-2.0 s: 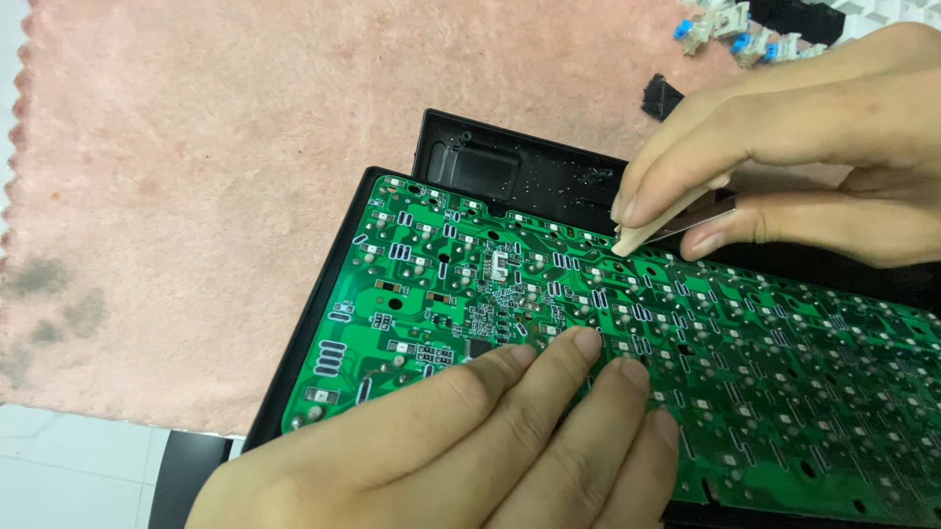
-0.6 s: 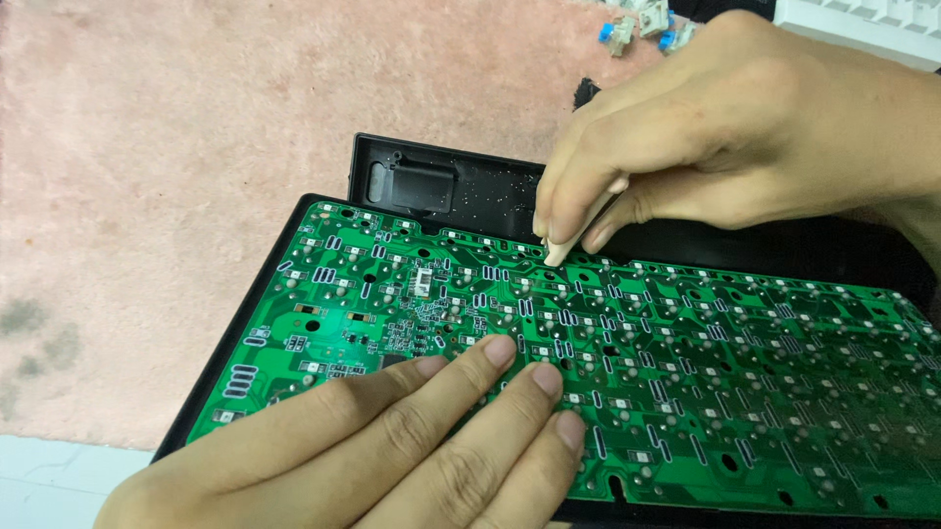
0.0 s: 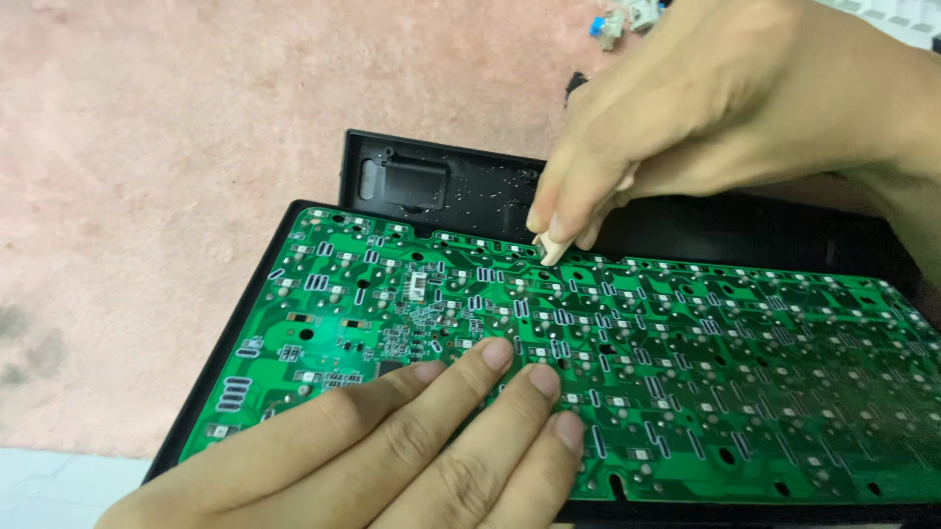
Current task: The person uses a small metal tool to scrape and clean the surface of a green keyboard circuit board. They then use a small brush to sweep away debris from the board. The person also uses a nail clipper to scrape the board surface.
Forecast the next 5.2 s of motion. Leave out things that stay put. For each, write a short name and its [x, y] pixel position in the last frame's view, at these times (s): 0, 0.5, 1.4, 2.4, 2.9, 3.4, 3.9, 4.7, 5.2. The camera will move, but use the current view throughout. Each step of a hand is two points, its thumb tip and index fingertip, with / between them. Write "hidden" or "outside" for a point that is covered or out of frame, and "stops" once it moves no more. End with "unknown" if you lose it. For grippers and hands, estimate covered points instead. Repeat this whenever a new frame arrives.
pink nail clipper: [576, 225] [604, 189] [637, 167] [823, 115] [804, 127] stops
small silver precision screwdriver: hidden hidden hidden hidden [932, 146] [902, 169] [928, 197] [822, 289] [728, 282]
green keyboard circuit board in black frame: [559, 375] [559, 375] [559, 375] [559, 375] [611, 356] [620, 358] [639, 331] [626, 337] [648, 337]
left hand: [428, 490]/[476, 441] [481, 487]/[533, 435] [460, 460]/[517, 426] [484, 334]/[561, 267] [559, 390]/[572, 246] [506, 335]/[569, 252] [578, 415]/[590, 235] [582, 394]/[590, 267] [575, 376]/[608, 280]
right hand: [578, 207]/[552, 238] [616, 255]/[570, 189] [645, 212]/[655, 168] [786, 126]/[817, 69] [905, 79]/[920, 60] [883, 174]/[881, 160] outside/[906, 152] [742, 282]/[693, 234] [657, 282]/[648, 269]

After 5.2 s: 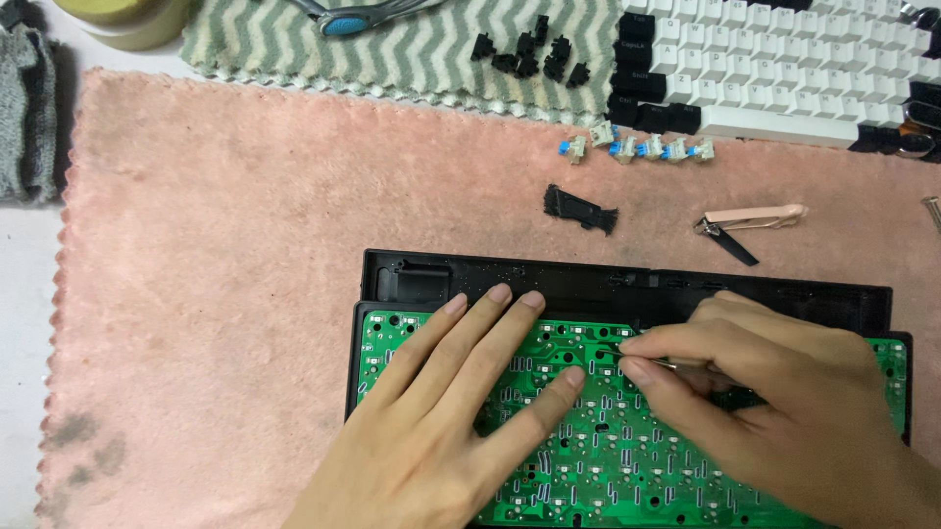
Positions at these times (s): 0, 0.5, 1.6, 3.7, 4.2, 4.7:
small silver precision screwdriver: [691, 366] [721, 360] [680, 409] [673, 358] hidden hidden
left hand: [559, 465]/[584, 377] [550, 478]/[581, 377] [552, 463]/[575, 374] [567, 516]/[570, 371] [563, 499]/[566, 368] [557, 491]/[562, 377]
right hand: [634, 366]/[626, 354] [663, 365]/[649, 350] [609, 379]/[606, 365] [592, 355]/[585, 359] unknown

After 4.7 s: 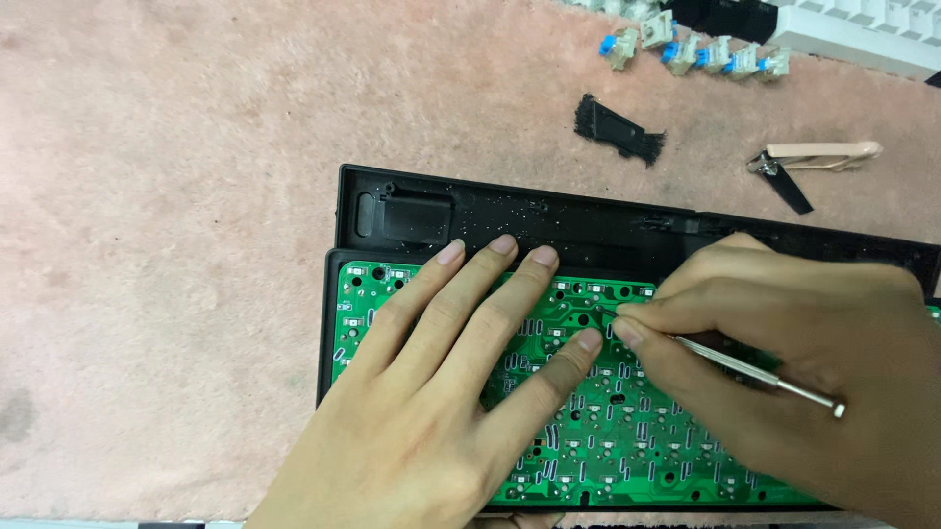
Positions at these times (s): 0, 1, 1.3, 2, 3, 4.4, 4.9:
small silver precision screwdriver: hidden [784, 274] [746, 272] [734, 273] hidden hidden hidden
left hand: [597, 489]/[595, 342] [601, 463]/[618, 341] [595, 424]/[623, 339] [631, 471]/[624, 335] outside/[617, 349] outside/[607, 353] outside/[606, 345]

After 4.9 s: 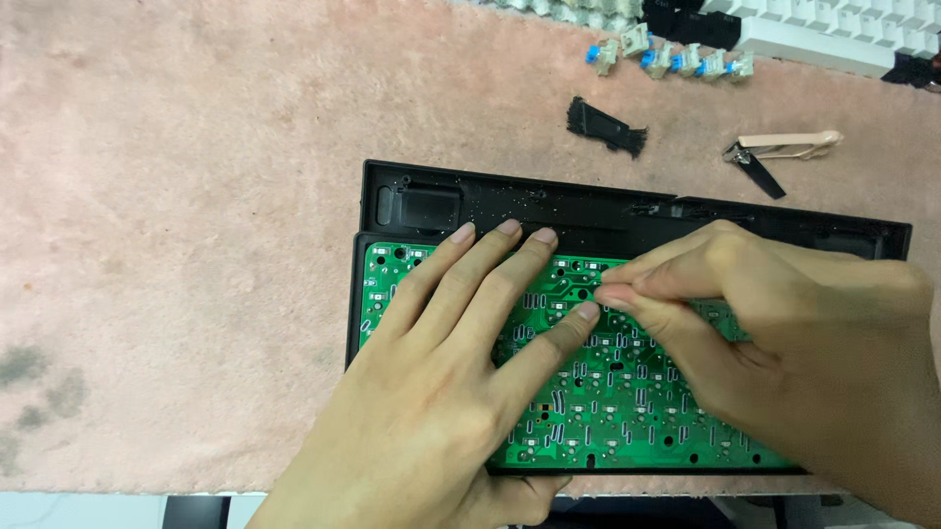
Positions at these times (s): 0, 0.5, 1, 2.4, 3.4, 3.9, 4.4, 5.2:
small silver precision screwdriver: hidden [717, 265] [705, 281] [789, 301] [678, 317] [668, 316] stops
green keyboard circuit board in black frame: [635, 361] [635, 361] [635, 361] [635, 361] [656, 359] [657, 344] stops
left hand: [595, 481]/[594, 302] [586, 471]/[592, 311] [584, 467]/[594, 307] [611, 432]/[618, 307] [603, 341]/[621, 293] [619, 376]/[626, 276] [604, 357]/[626, 277] [602, 346]/[627, 276]
right hand: [619, 291]/[628, 283] [633, 271]/[664, 256] [660, 287]/[653, 277] [734, 294]/[688, 272] [649, 298]/[630, 286] [665, 299]/[625, 289] [662, 301]/[628, 286] [665, 313]/[626, 278]

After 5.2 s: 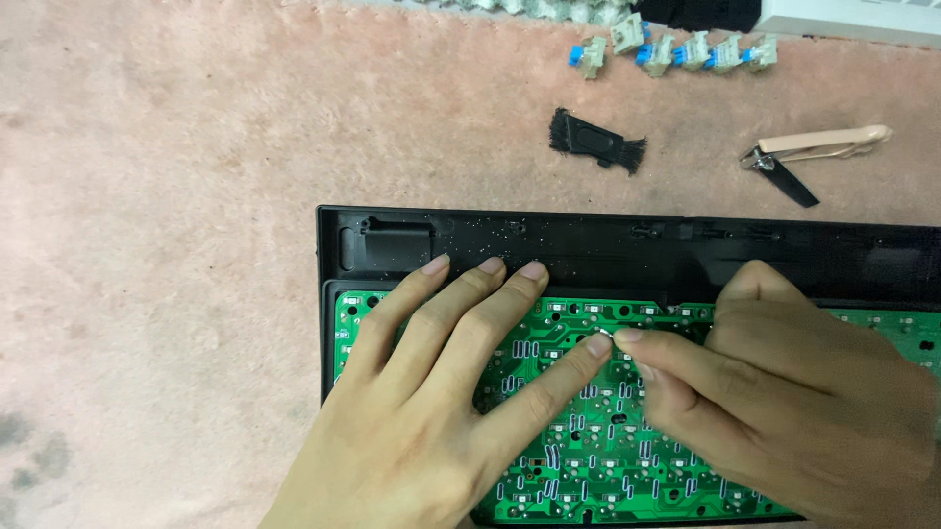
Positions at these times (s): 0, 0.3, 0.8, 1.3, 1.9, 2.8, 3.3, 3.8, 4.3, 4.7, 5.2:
left hand: [566, 449]/[607, 336] [565, 460]/[606, 335] [580, 524]/[606, 336] outside/[604, 337] outside/[601, 336] [538, 420]/[596, 343] [585, 519]/[600, 335] [596, 509]/[611, 335] [574, 422]/[613, 334] [585, 446]/[613, 337] [571, 435]/[609, 337]
right hand: [663, 358]/[614, 322] [658, 365]/[609, 319] [654, 367]/[614, 320] [666, 374]/[610, 324] [668, 380]/[609, 323] [690, 390]/[616, 343] [665, 384]/[606, 322] [657, 398]/[622, 328] [648, 399]/[624, 331] [646, 391]/[622, 330] [649, 402]/[626, 337]

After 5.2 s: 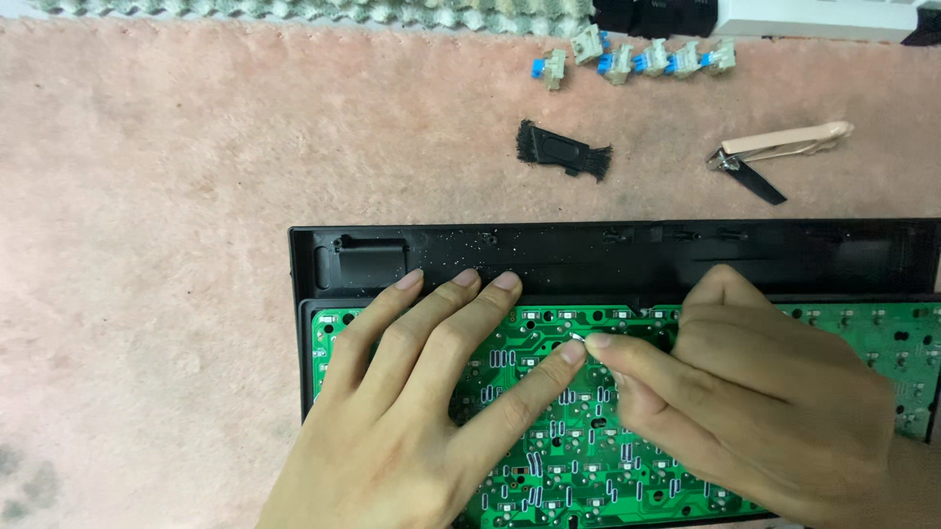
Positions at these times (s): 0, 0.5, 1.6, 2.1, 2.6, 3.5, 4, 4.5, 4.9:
left hand: [547, 437]/[585, 340] [537, 429]/[585, 338] [557, 410]/[584, 357] [557, 387]/[563, 370] [553, 392]/[555, 379] [545, 412]/[549, 382] [545, 409]/[553, 383] [545, 416]/[549, 385] [546, 430]/[544, 390]
right hand: [635, 401]/[607, 338] [643, 412]/[612, 341] [644, 416]/[609, 342] [631, 391]/[597, 332] [638, 392]/[594, 328] [685, 364]/[592, 343] [664, 384]/[593, 331] [692, 348]/[617, 338] [709, 334]/[625, 343]

